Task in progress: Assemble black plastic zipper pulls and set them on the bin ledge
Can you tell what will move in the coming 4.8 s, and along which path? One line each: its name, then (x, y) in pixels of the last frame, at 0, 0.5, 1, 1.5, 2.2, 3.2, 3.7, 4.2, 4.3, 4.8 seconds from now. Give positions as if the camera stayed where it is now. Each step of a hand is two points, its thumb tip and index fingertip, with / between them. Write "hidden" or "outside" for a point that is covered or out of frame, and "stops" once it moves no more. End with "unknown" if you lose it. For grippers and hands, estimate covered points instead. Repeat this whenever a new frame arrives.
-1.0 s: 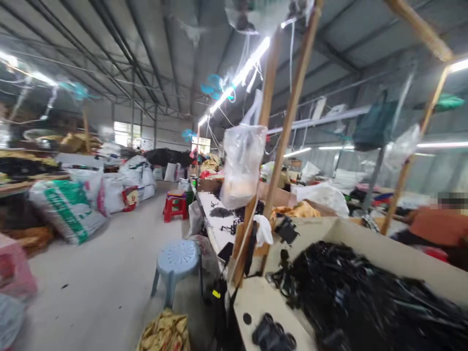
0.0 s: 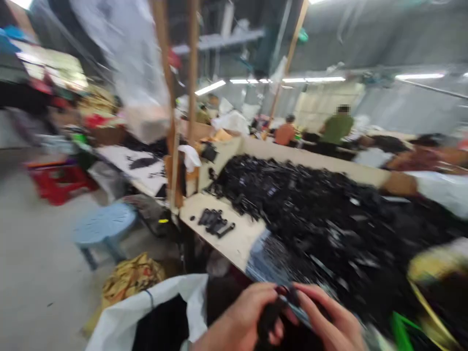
black plastic zipper pull: (269, 318) (287, 311) (294, 300) (298, 296) (304, 309) (278, 293) (282, 297) (285, 292) (272, 271) (272, 264)
left hand: (265, 291)/(275, 291) (297, 302)/(310, 305) (307, 305)/(309, 301) (307, 298)/(304, 299) (308, 310)/(318, 305) (286, 298)/(283, 295) (302, 295)/(292, 303) (298, 291)/(292, 304) (287, 276)/(282, 281) (273, 264)/(274, 271)
right hand: (294, 290)/(294, 284) (306, 297)/(299, 295) (306, 296)/(301, 295) (308, 297)/(303, 296) (314, 303)/(302, 299) (286, 284)/(276, 276) (291, 297)/(279, 281) (300, 298)/(292, 278) (309, 284)/(299, 274) (294, 263)/(289, 272)

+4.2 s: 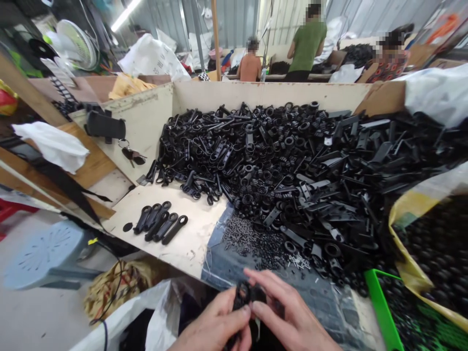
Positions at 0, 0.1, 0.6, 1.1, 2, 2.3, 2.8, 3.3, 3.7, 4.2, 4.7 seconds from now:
black plastic zipper pull: (241, 300) (225, 274) (230, 256) (212, 262) (235, 273) (238, 278) (254, 301) (253, 292) (252, 291) (247, 284) (247, 285)
thin metal pin tool: hidden hidden hidden (246, 254) (280, 259) hidden hidden hidden hidden hidden (256, 292)
left hand: (254, 300)/(252, 307) (242, 275)/(239, 281) (230, 256)/(233, 263) (229, 249)/(221, 264) (253, 259)/(247, 275) (257, 269)/(249, 286) (275, 301)/(267, 292) (264, 308)/(263, 292) (257, 300)/(260, 302) (254, 282)/(257, 288) (254, 283)/(255, 289)
right hand: (259, 301)/(250, 273) (268, 279)/(259, 264) (252, 251)/(249, 261) (248, 251)/(246, 260) (257, 264)/(255, 269) (262, 278)/(257, 279) (275, 290)/(273, 287) (265, 294)/(261, 294) (265, 298)/(260, 308) (278, 306)/(266, 293) (278, 310)/(254, 294)

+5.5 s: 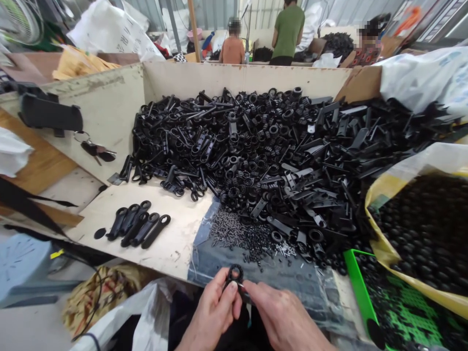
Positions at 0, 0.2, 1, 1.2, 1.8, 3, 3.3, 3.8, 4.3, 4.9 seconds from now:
black plastic zipper pull: (233, 279) (233, 278) (230, 273) (206, 259) (217, 261) (245, 269) (248, 271) (245, 275) (237, 287) (243, 285)
thin metal pin tool: (241, 286) (241, 285) (249, 297) (280, 261) (286, 216) hidden hidden hidden hidden hidden
flat black plastic cover piece: hidden hidden hidden hidden (273, 234) (258, 282) (259, 283) (249, 275) (239, 286) hidden
left hand: (239, 279)/(242, 284) (241, 277)/(242, 286) (232, 279)/(231, 264) (221, 261)/(215, 255) (217, 257)/(222, 243) (244, 263)/(243, 247) (247, 264)/(249, 250) (251, 278)/(237, 244) (237, 299)/(229, 250) (235, 308)/(239, 286)
right hand: (259, 301)/(239, 297) (262, 305)/(239, 294) (268, 314)/(253, 306) (286, 272)/(274, 254) (269, 226)/(265, 231) (264, 292)/(257, 279) (265, 293)/(256, 279) (262, 284)/(258, 275) (241, 288)/(258, 305) (239, 284)/(241, 282)

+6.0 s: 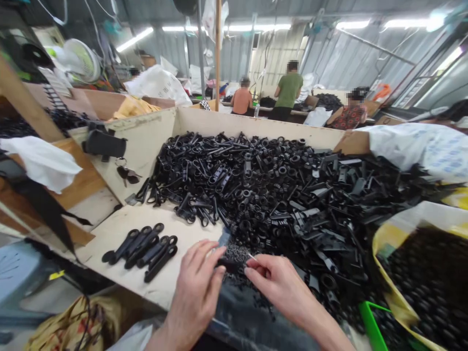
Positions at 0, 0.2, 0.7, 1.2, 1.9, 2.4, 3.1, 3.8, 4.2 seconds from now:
black plastic zipper pull: (228, 265) (256, 313) (243, 319) (245, 325) outside outside (270, 348) (272, 339) (274, 339)
thin metal pin tool: (251, 256) (255, 253) (265, 245) hidden hidden hidden hidden hidden hidden
black plastic ring insert: hidden hidden (262, 259) (269, 304) (284, 332) (281, 338) hidden hidden hidden
left hand: (216, 266)/(225, 251) (260, 313)/(267, 320) (250, 293)/(248, 296) (249, 302)/(253, 296) (279, 332)/(277, 330) (282, 341)/(285, 345) (280, 350)/(282, 339) (276, 341)/(281, 335) (279, 340)/(284, 347)
right hand: (249, 267)/(249, 279) (265, 310)/(262, 324) (263, 254)/(262, 255) (271, 307)/(261, 294) (287, 344)/(276, 309) outside/(276, 322) outside/(280, 336) outside/(281, 327) outside/(281, 335)

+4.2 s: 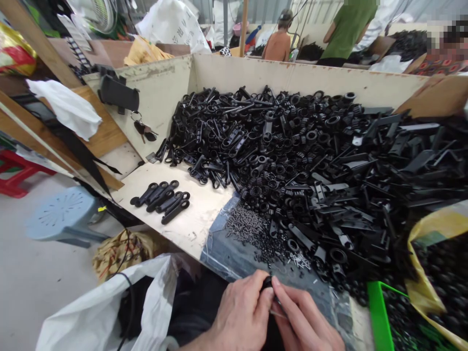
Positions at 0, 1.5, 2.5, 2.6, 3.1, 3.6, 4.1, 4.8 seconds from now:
black plastic zipper pull: (265, 285) (245, 284) (228, 239) (232, 238) (236, 255) (238, 263) (243, 267) (257, 280)
thin metal pin tool: hidden (271, 268) (245, 236) (244, 234) (282, 259) (284, 267) (291, 274) hidden
left hand: (270, 286)/(275, 292) (264, 290)/(255, 280) (225, 241)/(230, 241) (226, 242)/(232, 240) (254, 259)/(246, 269) (254, 267)/(248, 274) (265, 273)/(256, 280) (272, 302)/(270, 278)
right hand: (279, 305)/(273, 283) (258, 278)/(249, 262) (246, 241)/(247, 251) (246, 241)/(247, 249) (263, 261)/(254, 263) (262, 271)/(254, 269) (266, 276)/(261, 280) (280, 284)/(277, 281)

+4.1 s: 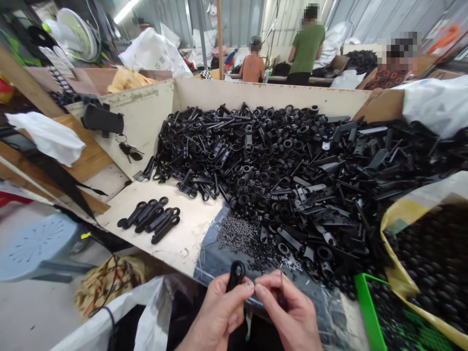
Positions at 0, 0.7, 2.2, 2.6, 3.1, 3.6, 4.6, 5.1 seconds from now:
black plastic zipper pull: (235, 278) (250, 290) (243, 284) (244, 282) (240, 284) (225, 266) (191, 235) (213, 249)
thin metal pin tool: (282, 279) hidden (256, 299) (251, 290) (247, 290) (258, 294) (282, 214) (279, 183)
left hand: (256, 280)/(249, 290) (265, 310)/(263, 286) (249, 282)/(253, 293) (248, 283)/(253, 286) (246, 279)/(248, 293) (235, 272)/(229, 261) (200, 224)/(199, 224) unknown
right hand: (258, 284)/(255, 289) (272, 291)/(269, 288) (266, 301)/(252, 285) (265, 307)/(247, 299) (263, 308)/(245, 298) (269, 305)/(258, 294) (287, 220)/(280, 221) (292, 193)/(279, 186)

